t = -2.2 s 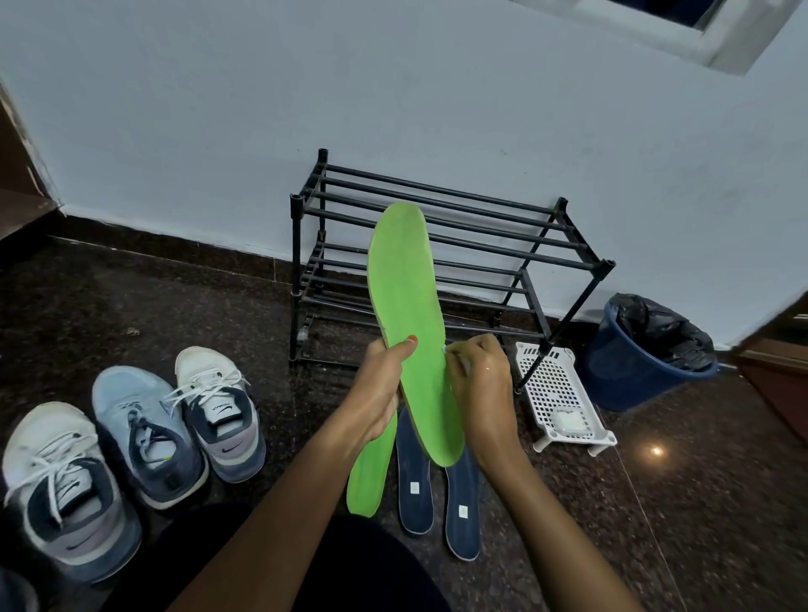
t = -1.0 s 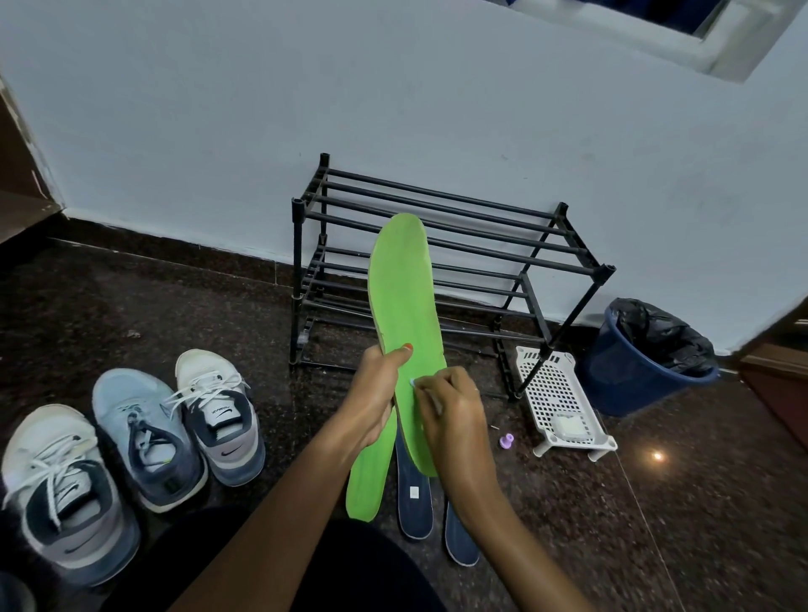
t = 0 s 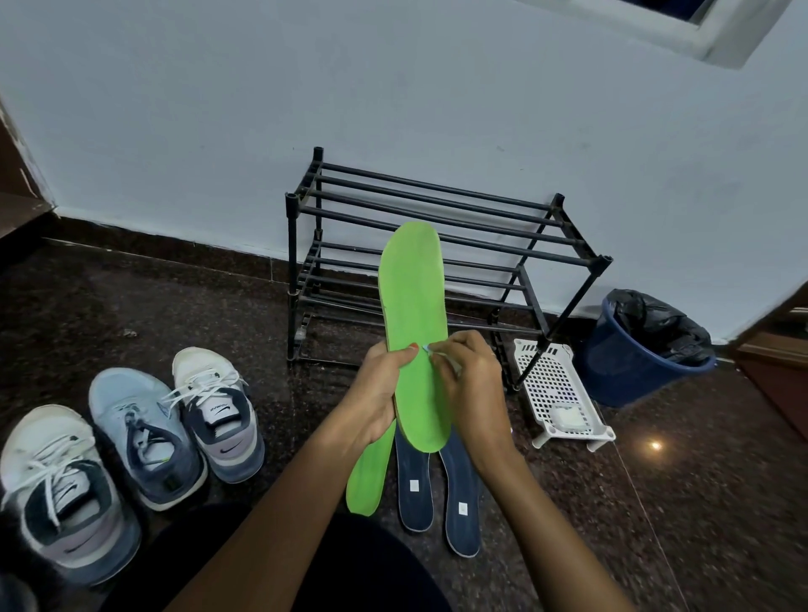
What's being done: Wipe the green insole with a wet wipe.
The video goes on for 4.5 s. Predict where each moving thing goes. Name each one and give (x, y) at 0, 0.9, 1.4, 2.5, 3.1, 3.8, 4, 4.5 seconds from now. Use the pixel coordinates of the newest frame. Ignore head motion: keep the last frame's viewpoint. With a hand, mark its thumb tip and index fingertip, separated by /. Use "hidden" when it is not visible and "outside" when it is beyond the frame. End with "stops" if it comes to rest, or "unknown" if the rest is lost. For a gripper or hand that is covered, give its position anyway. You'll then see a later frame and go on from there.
green insole: (417, 331) (414, 323) (409, 319) (403, 316) (397, 312) (400, 316) (402, 309) (398, 304)
white wet wipe: (432, 351) (429, 357) (429, 354) (429, 360) (427, 372) (418, 388) (438, 368) (442, 372)
left hand: (418, 347)/(427, 337) (414, 343)/(426, 332) (409, 340)/(420, 328) (405, 338)/(415, 324) (400, 334)/(408, 321) stops
right hand: (436, 354)/(431, 345) (435, 359)/(429, 354) (436, 355)/(429, 350) (433, 359)/(425, 353) (424, 369)/(417, 365) (414, 385)/(406, 381) (434, 363)/(426, 358) (434, 370)/(427, 364)

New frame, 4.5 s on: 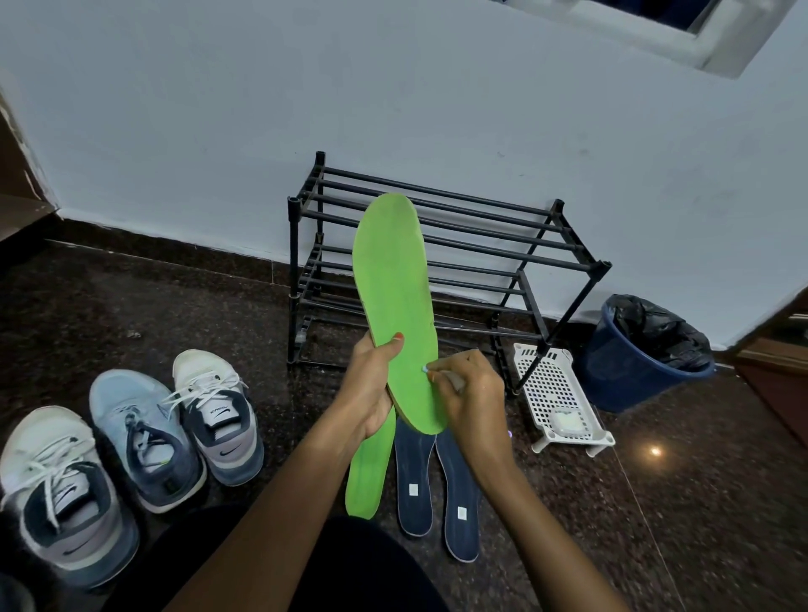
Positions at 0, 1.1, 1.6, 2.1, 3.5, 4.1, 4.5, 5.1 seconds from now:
green insole: (399, 308) (389, 306) (387, 305) (385, 309) (396, 270) (392, 278) stops
left hand: (402, 336)/(409, 322) (393, 334)/(400, 322) (390, 332)/(397, 320) (403, 335)/(403, 320) (407, 342)/(400, 307) (402, 343)/(396, 308) stops
right hand: (434, 374)/(427, 368) (428, 377)/(419, 373) (427, 381)/(419, 377) (433, 378)/(423, 372) (437, 381)/(426, 378) (441, 405)/(419, 400) (447, 410)/(424, 402) (436, 414)/(410, 403)

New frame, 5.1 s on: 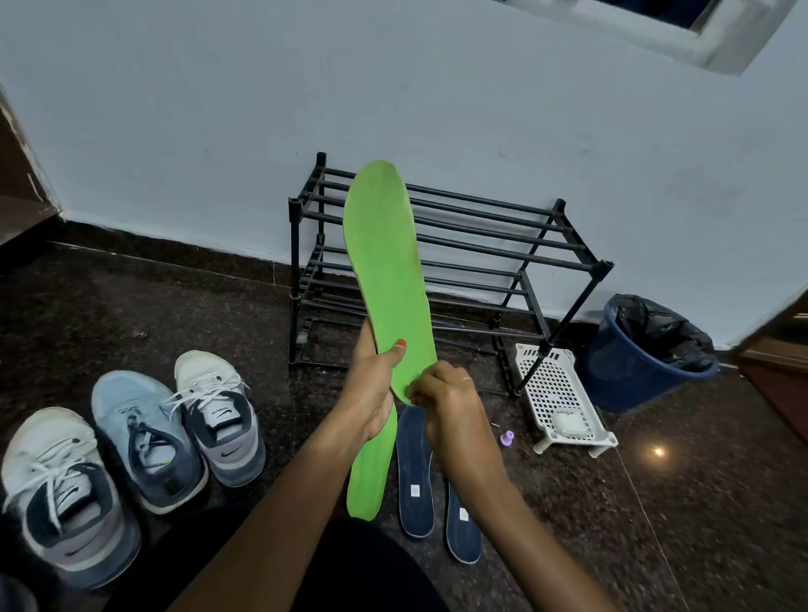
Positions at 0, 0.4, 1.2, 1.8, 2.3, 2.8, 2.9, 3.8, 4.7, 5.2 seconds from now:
green insole: (391, 280) (391, 281) (407, 285) (405, 282) (395, 284) (395, 287) (398, 287) (398, 285) (403, 295) (412, 290)
white wet wipe: hidden hidden (405, 372) (404, 382) hidden hidden hidden hidden (423, 370) (429, 368)
left hand: (401, 344)/(394, 307) (401, 344)/(395, 309) (400, 331)/(414, 316) (399, 329)/(409, 314) (415, 348)/(409, 315) (414, 359)/(402, 316) (417, 360)/(405, 317) (412, 355)/(398, 313) (406, 342)/(410, 323) (411, 343)/(412, 320)
right hand: (437, 415)/(411, 404) (436, 410)/(409, 401) (425, 374)/(409, 370) (416, 381)/(404, 375) (418, 390)/(407, 387) (425, 402)/(411, 401) (433, 405)/(418, 400) (438, 418)/(417, 409) (436, 374)/(425, 371) (444, 372)/(432, 369)

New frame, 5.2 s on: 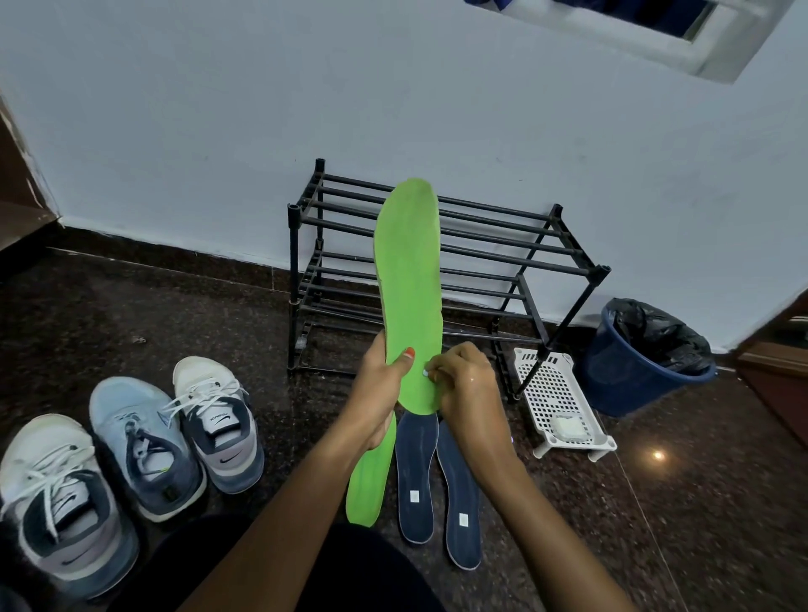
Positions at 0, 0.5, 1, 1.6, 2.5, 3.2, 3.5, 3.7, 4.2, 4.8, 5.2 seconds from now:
green insole: (410, 295) (405, 296) (400, 296) (412, 299) (427, 299) (417, 293) (408, 295) (410, 291) (400, 304) stops
white wet wipe: (428, 374) (418, 392) hidden hidden (442, 326) (439, 348) (420, 395) (427, 383) (422, 387) (415, 391) (414, 357)
left hand: (410, 348)/(411, 326) (407, 347)/(407, 323) (402, 345)/(401, 321) (413, 351)/(415, 325) (422, 349)/(427, 320) (413, 344)/(418, 317) (408, 343)/(409, 316) (410, 343)/(412, 318) (400, 339)/(405, 319) (376, 322)/(426, 333) (385, 326)/(426, 327)
right hand: (443, 377)/(431, 374) (442, 394)/(422, 389) (435, 401)/(409, 398) (430, 364)/(421, 360) (450, 324)/(441, 318) (440, 344)/(434, 339) (426, 391)/(418, 387) (436, 380)/(425, 376) (432, 398)/(406, 397) (407, 384)/(396, 383) (412, 354)/(402, 351)

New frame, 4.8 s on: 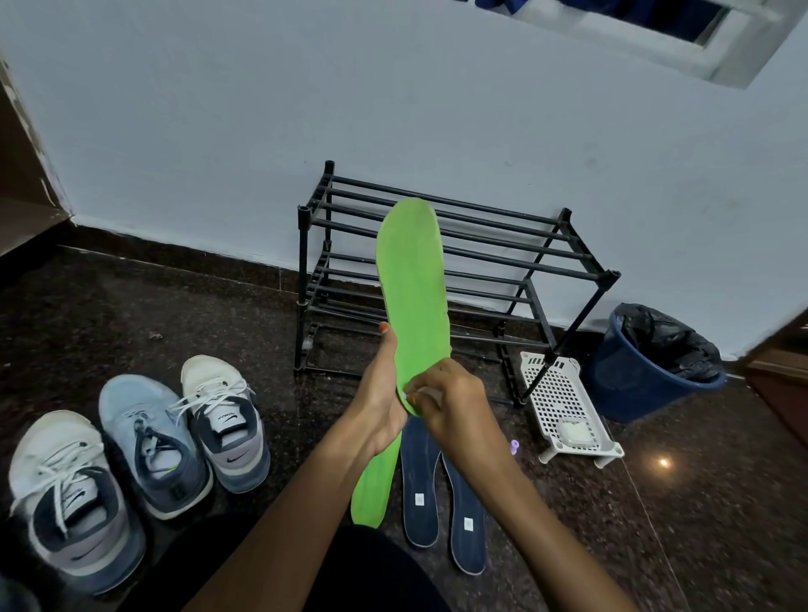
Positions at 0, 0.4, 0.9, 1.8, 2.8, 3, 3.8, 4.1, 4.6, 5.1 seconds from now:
green insole: (415, 303) (413, 302) (388, 314) (422, 327) (428, 336) (441, 346) (432, 335) (435, 346) stops
white wet wipe: (424, 394) (423, 360) (418, 406) (442, 319) (439, 314) (460, 285) (422, 330) (438, 295) (448, 274) (439, 296)
left hand: (386, 325)/(435, 336) (395, 328)/(436, 330) (355, 308)/(425, 323) (391, 313)/(446, 322) (402, 316)/(454, 326) (410, 317)/(460, 333) (414, 318)/(456, 332) (411, 322)/(458, 336) stops
right hand: (416, 387)/(405, 385) (422, 357)/(411, 353) (419, 405)/(405, 404) (439, 313)/(434, 308) (438, 309)/(429, 304) (465, 283)/(459, 278) (418, 323)/(412, 317) (439, 292)/(430, 285) (447, 272)/(439, 267) (434, 292)/(426, 286)

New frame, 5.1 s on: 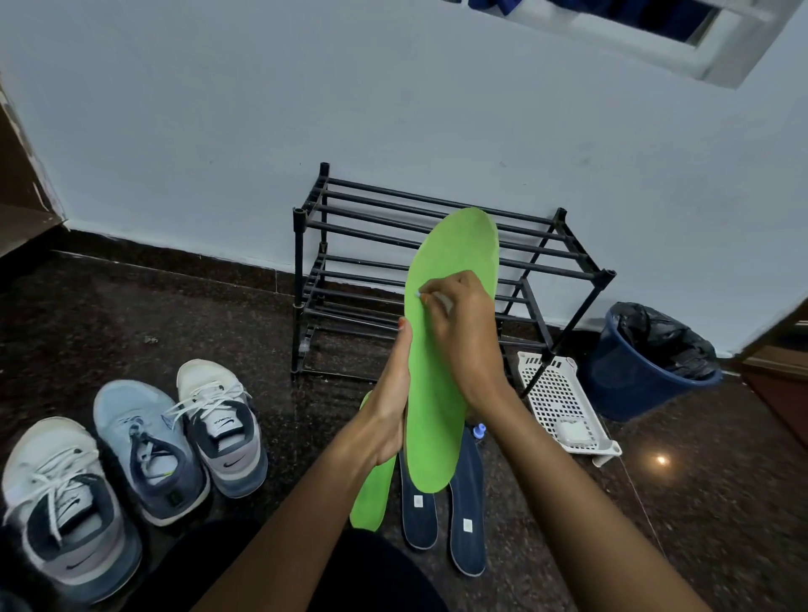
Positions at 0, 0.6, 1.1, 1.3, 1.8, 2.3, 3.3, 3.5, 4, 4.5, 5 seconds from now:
green insole: (433, 350) (430, 336) (417, 332) (420, 333) (412, 326) (401, 326) (326, 417) (317, 453) (320, 470) (322, 462) (322, 462)
white wet wipe: (436, 298) (421, 336) (417, 383) (427, 348) (419, 381) (410, 429) (365, 456) (357, 483) (365, 514) (374, 518) (389, 520)
left hand: (412, 322)/(459, 338) (402, 323)/(451, 336) (379, 315)/(439, 338) (389, 318)/(443, 332) (376, 312)/(437, 337) (363, 307)/(434, 335) (320, 432)/(327, 415) (312, 468)/(311, 452) (316, 481)/(308, 471) (313, 477)/(300, 452) (376, 468)/(356, 437)
right hand: (430, 293)/(422, 287) (418, 333)/(412, 327) (408, 380)/(400, 374) (423, 345)/(414, 339) (411, 377)/(401, 370) (402, 424)/(389, 425) (357, 448)/(347, 437) (348, 474)/(340, 465) (358, 506)/(352, 495) (368, 510)/(362, 497) (382, 511)/(376, 499)

